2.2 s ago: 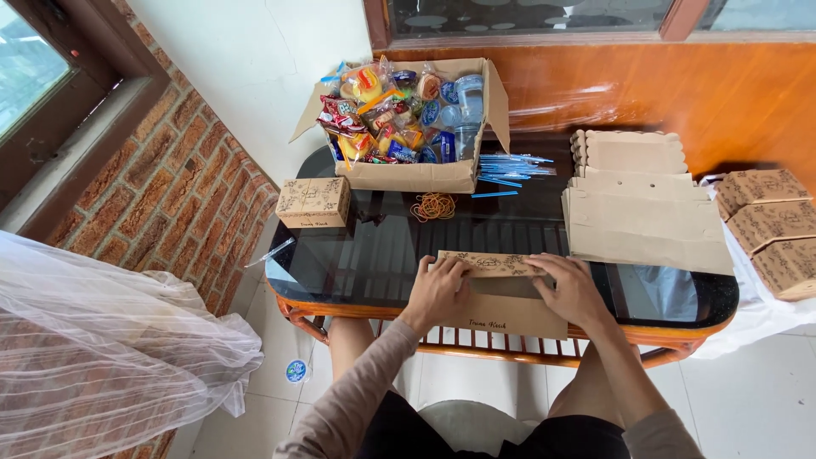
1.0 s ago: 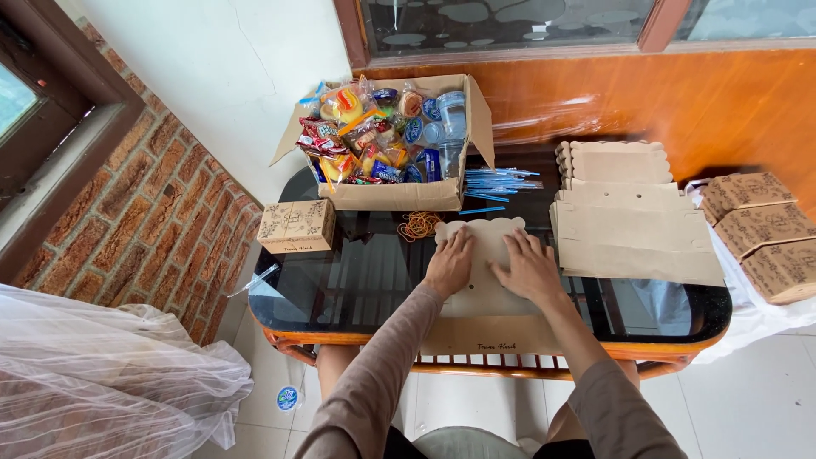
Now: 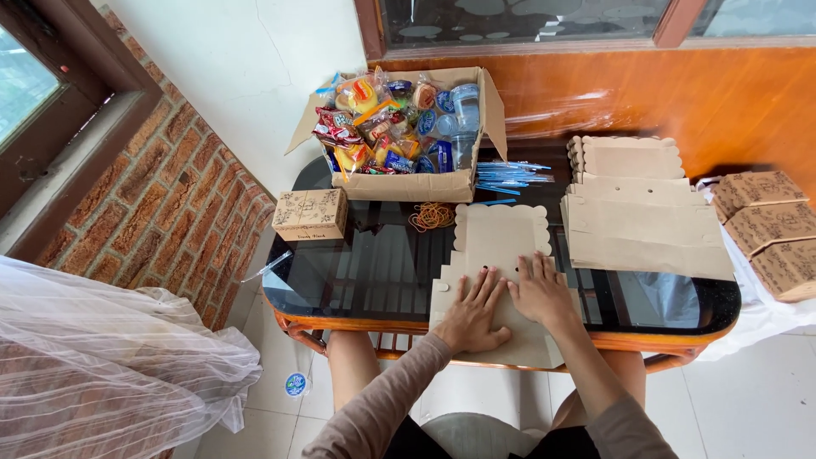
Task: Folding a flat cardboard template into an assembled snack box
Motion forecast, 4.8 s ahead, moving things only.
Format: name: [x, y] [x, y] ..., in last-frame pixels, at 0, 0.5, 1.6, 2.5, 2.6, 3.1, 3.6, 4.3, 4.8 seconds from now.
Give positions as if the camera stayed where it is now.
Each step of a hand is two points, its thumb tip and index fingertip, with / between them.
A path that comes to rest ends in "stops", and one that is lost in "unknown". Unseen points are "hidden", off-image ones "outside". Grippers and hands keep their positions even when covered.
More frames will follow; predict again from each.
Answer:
flat brown cardboard box template: [504, 286] [506, 287] [509, 284] [507, 302] [501, 298] [500, 294] [517, 284] [515, 273] [505, 273]
left hand: [505, 335]/[504, 280] [516, 322]/[505, 275] [519, 318]/[505, 274] [526, 333]/[502, 295] [517, 328]/[496, 292] [513, 332]/[500, 294] [517, 315]/[516, 282] [510, 294]/[515, 268] [505, 293]/[510, 268]
right hand: [510, 283]/[522, 259] [545, 341]/[563, 309] [571, 349]/[575, 340] [592, 321]/[602, 300] [579, 315]/[593, 293] [565, 331]/[587, 310] [562, 334]/[588, 311] [563, 323]/[598, 311] [559, 328]/[568, 300]

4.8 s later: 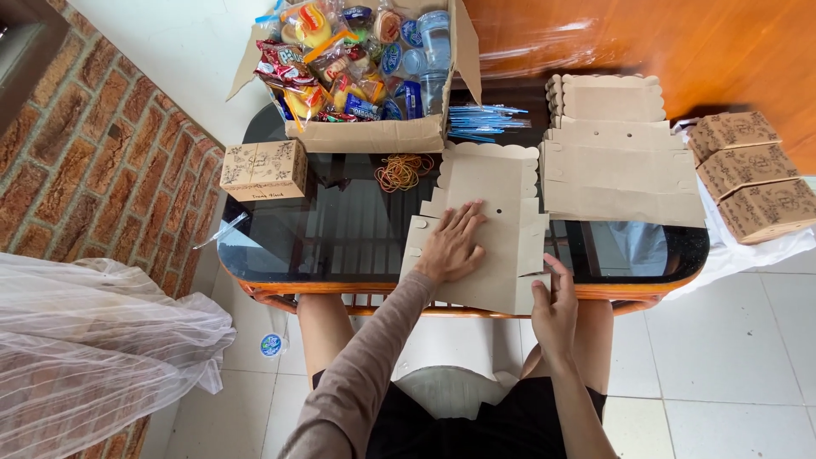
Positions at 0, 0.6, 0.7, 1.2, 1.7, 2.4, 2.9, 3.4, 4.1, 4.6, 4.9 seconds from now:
flat brown cardboard box template: [481, 229] [489, 213] stops
left hand: [480, 250]/[486, 223] [488, 234]/[490, 206] [488, 233]/[490, 205] [496, 241]/[492, 206] [507, 249]/[504, 220] [501, 246]/[502, 223] [503, 247]/[500, 221] [508, 253]/[501, 218] stops
right hand: [535, 285]/[545, 255] [547, 267]/[562, 249] [544, 265]/[559, 247] [515, 268]/[543, 247] [477, 303]/[511, 265] [481, 268]/[516, 233] [477, 269]/[510, 234] [479, 319]/[517, 274] [493, 246]/[517, 217] [492, 242]/[527, 215] [495, 237]/[533, 214]

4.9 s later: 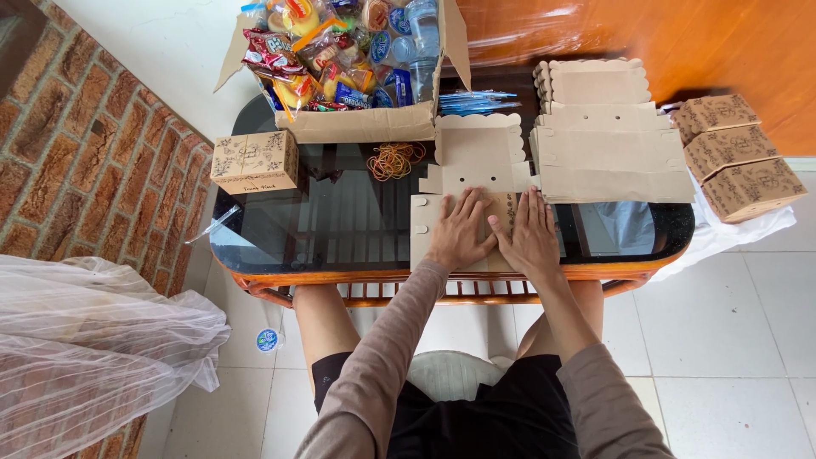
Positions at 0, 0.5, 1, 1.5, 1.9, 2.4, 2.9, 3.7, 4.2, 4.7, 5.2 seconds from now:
left hand: [497, 236]/[492, 203] [498, 237]/[492, 203] [498, 237]/[492, 203] [493, 239]/[491, 200] [499, 232]/[488, 195] [483, 217]/[488, 194] stops
right hand: [487, 219]/[522, 196] [501, 205]/[540, 193] [504, 202]/[538, 182] [477, 212]/[507, 178] [472, 193]/[499, 165] [488, 216]/[501, 188] [484, 238]/[509, 200] [479, 212]/[497, 182] [495, 173]/[494, 156] [493, 177]/[516, 140] [475, 174]/[497, 149]

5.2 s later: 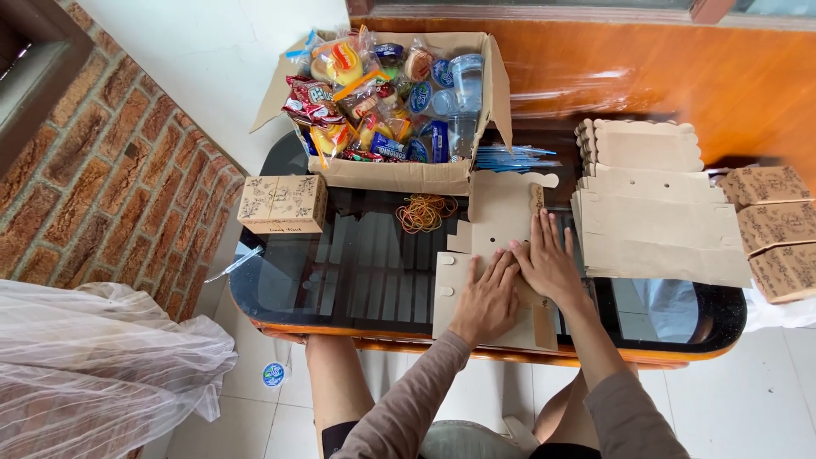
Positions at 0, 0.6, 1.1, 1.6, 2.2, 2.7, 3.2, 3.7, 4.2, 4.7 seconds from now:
right hand: [509, 244]/[533, 217] [508, 209]/[532, 196] [519, 206]/[533, 197] [520, 209]/[525, 195] [509, 209]/[531, 180] [516, 224]/[531, 198] [520, 227]/[534, 204] [521, 228]/[536, 203] [522, 228]/[536, 205] [532, 276]/[538, 255]

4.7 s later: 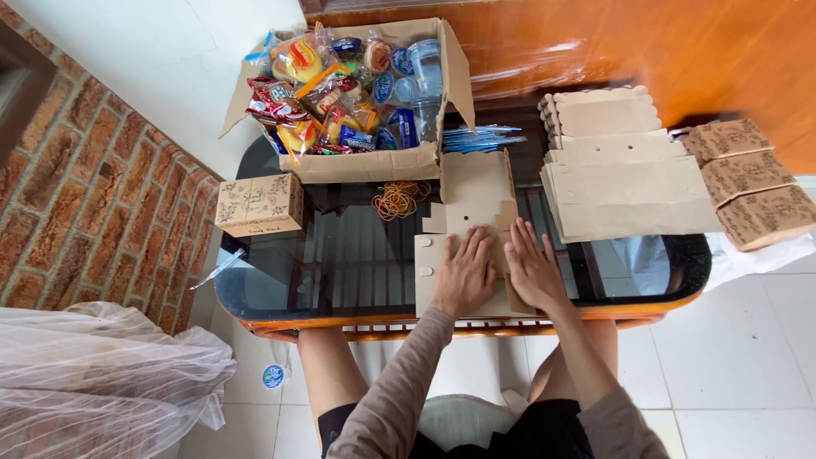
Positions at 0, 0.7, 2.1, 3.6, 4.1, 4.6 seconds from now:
flat brown cardboard box template: [476, 236] [479, 239] [490, 244] [495, 246] stops
left hand: [492, 266]/[495, 237] [479, 290]/[481, 282] [452, 298]/[446, 281] [461, 302]/[427, 270] [477, 335]/[463, 300] [497, 333]/[457, 292]
right hand: [504, 244]/[511, 225] [498, 294]/[514, 262] [489, 271]/[514, 240] [482, 279]/[516, 240] [475, 285]/[503, 243] [476, 286]/[504, 243]

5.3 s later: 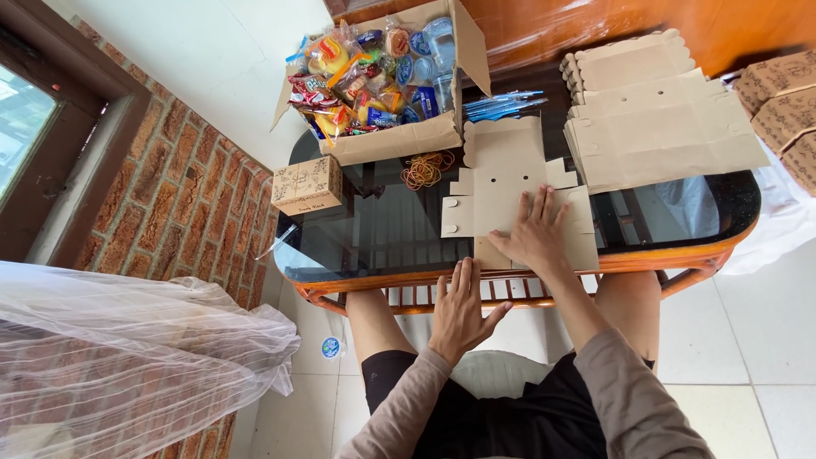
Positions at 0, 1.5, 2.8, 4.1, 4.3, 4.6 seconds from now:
left hand: [513, 303]/[476, 262] [474, 245]/[457, 221] [493, 241]/[476, 214] [482, 244]/[475, 216] [482, 229]/[476, 205] [483, 228]/[464, 201]
right hand: [491, 236]/[524, 195] [484, 227]/[517, 194] [495, 240]/[491, 203] [496, 232]/[497, 212] stops

